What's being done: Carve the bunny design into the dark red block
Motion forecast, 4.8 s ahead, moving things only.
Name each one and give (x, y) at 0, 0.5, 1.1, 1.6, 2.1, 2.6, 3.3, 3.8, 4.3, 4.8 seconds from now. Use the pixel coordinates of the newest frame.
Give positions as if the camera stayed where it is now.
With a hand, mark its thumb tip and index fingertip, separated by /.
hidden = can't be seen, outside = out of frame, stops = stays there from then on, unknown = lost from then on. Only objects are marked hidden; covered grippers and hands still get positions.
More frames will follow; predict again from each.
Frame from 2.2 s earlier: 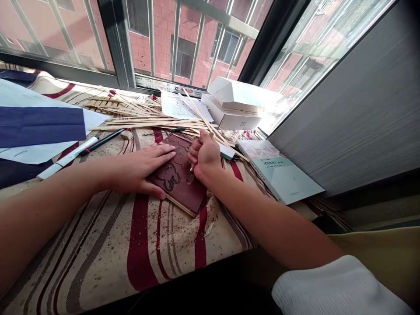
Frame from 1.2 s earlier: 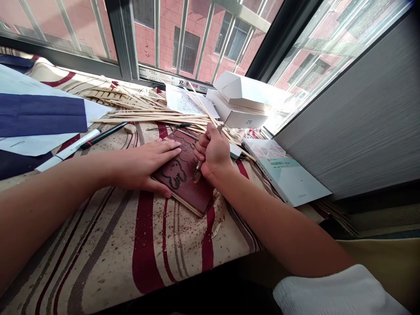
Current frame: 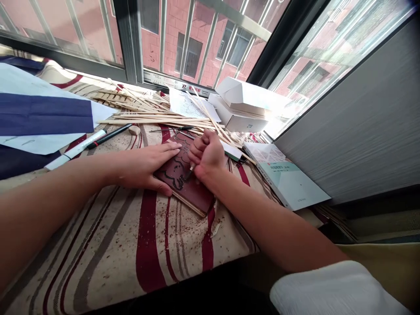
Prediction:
dark red carving block: (187, 174) (187, 174) (188, 174) (188, 170) (166, 174) (173, 175) (164, 171) (173, 169) stops
small carving knife: (193, 165) (204, 166) (203, 168) (212, 149) hidden hidden hidden hidden hidden hidden
purple carbon paper sheet: (42, 115) (42, 115) (42, 115) (42, 115) (42, 115) (42, 115) (42, 115) (14, 112) (6, 82) hidden
white sheet with bunny drawings: (42, 136) (42, 136) (42, 136) (42, 136) (42, 136) (42, 136) (42, 136) outside (8, 86) (52, 75)
white and green sharpening stone: (232, 151) (232, 151) (232, 151) (232, 151) (232, 151) (232, 151) (232, 151) (232, 151) (226, 154) (215, 153)
left hand: (174, 194)/(180, 150) (171, 195)/(180, 150) (177, 177)/(180, 153) (176, 159)/(173, 154) (145, 212)/(148, 180) (138, 150)/(144, 139) (124, 192)/(129, 167) (5, 138)/(22, 118) outside outside
right hand: (204, 129)/(211, 143) (204, 112)/(214, 135) (197, 98)/(208, 132) (218, 165)/(218, 165) (189, 156)/(189, 152) (133, 239)/(152, 192) (207, 198)/(183, 191) (229, 175)/(214, 173) (231, 166)/(219, 166) (210, 158)/(201, 155)

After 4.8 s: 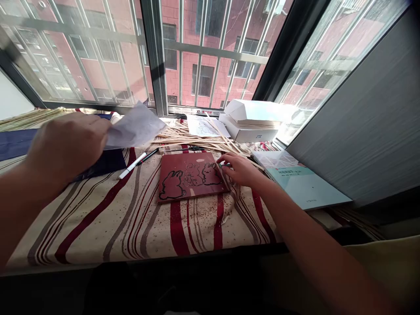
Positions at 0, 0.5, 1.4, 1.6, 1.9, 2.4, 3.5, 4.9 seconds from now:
purple carbon paper sheet: hidden hidden (192, 172) (191, 172) (191, 175) (159, 171) stops
white sheet with bunny drawings: (131, 129) (173, 126) (239, 121) (244, 107) (225, 97) (189, 153) (205, 163) (202, 166)
right hand: (222, 166)/(215, 164) (209, 150)/(204, 155) (270, 144)/(271, 135) (281, 140)/(285, 129) (270, 138)/(272, 128) (228, 157)/(223, 145) (242, 164)/(238, 152) (204, 183)/(196, 185)

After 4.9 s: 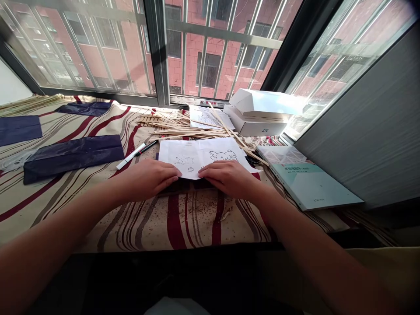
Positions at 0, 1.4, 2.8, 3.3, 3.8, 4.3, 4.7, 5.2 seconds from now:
black and red pen: (147, 147) (147, 147) (225, 137) (215, 158) (212, 160) (215, 162) stops
left hand: (177, 177)/(177, 181) (193, 191)/(189, 195) (186, 186)/(187, 193) (179, 193)/(189, 200) (179, 192)/(192, 194) (185, 184)/(188, 197) (180, 190)/(188, 197) (180, 190)/(186, 200)
right hand: (204, 177)/(196, 179) (192, 185)/(192, 187) (206, 137)/(215, 136) (183, 176)/(192, 170) (182, 179)/(195, 177) (182, 185)/(197, 181) (182, 184)/(196, 180) (182, 189)/(197, 183)

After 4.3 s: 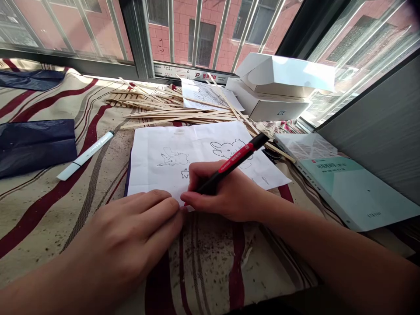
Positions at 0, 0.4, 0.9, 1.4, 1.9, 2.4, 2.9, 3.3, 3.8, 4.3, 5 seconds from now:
left hand: (175, 226)/(182, 227) (166, 233)/(182, 227) (167, 226)/(180, 231) (158, 228)/(174, 237) (165, 227)/(179, 232) (156, 227)/(180, 229) (170, 228)/(182, 228) (170, 230)/(180, 230) (175, 229)/(184, 225) (167, 227)/(186, 219) (165, 231)/(191, 215)
right hand: (172, 208)/(197, 198) (172, 205)/(196, 197) (172, 217)/(198, 203) (173, 218)/(199, 203) (177, 218)/(199, 204) (174, 214)/(197, 202) (176, 204)/(196, 197) (173, 199)/(197, 192) (168, 197)/(195, 190) (168, 193)/(195, 188) (187, 197)/(204, 194)

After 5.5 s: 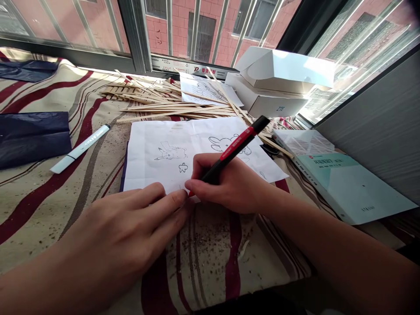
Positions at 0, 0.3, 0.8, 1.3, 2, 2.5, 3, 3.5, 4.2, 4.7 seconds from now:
black and red pen: (230, 154) (231, 152) (231, 158) (232, 158) (232, 157) (232, 156) (231, 152) (233, 144) (231, 150) (231, 150)
left hand: (156, 214)/(190, 208) (160, 219)/(192, 209) (160, 220)/(183, 219) (156, 214)/(191, 212) (156, 218)/(189, 214) (163, 219)/(192, 211) (152, 218)/(189, 210) (167, 207)/(181, 206) (169, 204)/(175, 210) (164, 206)/(178, 208)
right hand: (182, 190)/(200, 186) (186, 193)/(202, 190) (176, 199)/(196, 192) (180, 200)/(202, 193) (179, 200)/(201, 193) (181, 205)/(203, 194) (187, 194)/(205, 190) (178, 182)/(206, 178) (179, 196)/(197, 194) (180, 198)/(199, 195)

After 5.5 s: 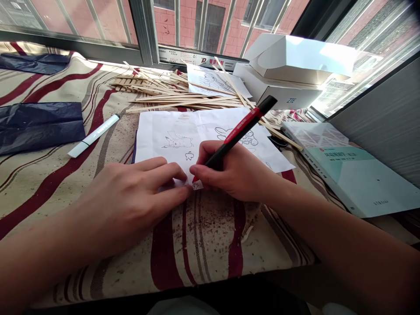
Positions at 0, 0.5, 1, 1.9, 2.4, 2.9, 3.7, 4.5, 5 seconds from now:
black and red pen: (236, 136) (236, 136) (236, 135) (234, 137) (234, 137) (234, 135) (228, 134) (225, 134) (223, 132)
right hand: (186, 173)/(204, 172) (179, 172)/(203, 170) (176, 166)/(202, 168) (179, 171)/(206, 170) (179, 171)/(204, 170) (174, 166)/(202, 167) (171, 163)/(199, 165) (174, 162)/(199, 165) (172, 157)/(198, 160)

